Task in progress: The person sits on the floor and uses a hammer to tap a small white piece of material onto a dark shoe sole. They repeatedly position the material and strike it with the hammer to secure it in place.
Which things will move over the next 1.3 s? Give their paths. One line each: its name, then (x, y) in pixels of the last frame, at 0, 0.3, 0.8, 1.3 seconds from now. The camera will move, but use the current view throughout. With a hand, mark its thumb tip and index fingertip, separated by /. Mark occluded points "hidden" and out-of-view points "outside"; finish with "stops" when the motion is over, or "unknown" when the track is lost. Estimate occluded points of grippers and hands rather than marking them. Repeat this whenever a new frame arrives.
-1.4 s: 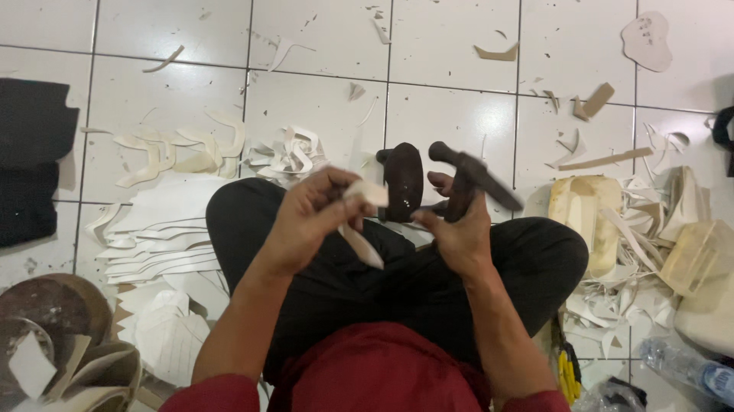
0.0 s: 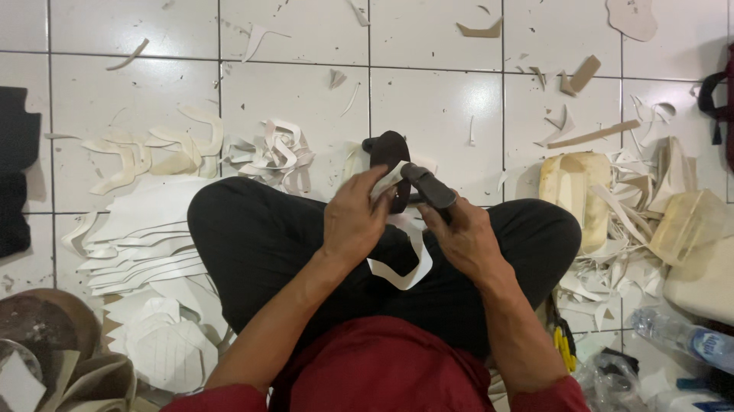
left hand: (390, 192)/(387, 167) (396, 178)/(394, 165) (394, 177)/(401, 168) (391, 180)/(402, 166)
right hand: (419, 209)/(430, 206) (422, 206)/(428, 195) (429, 208)/(437, 191) (431, 195)/(438, 171)

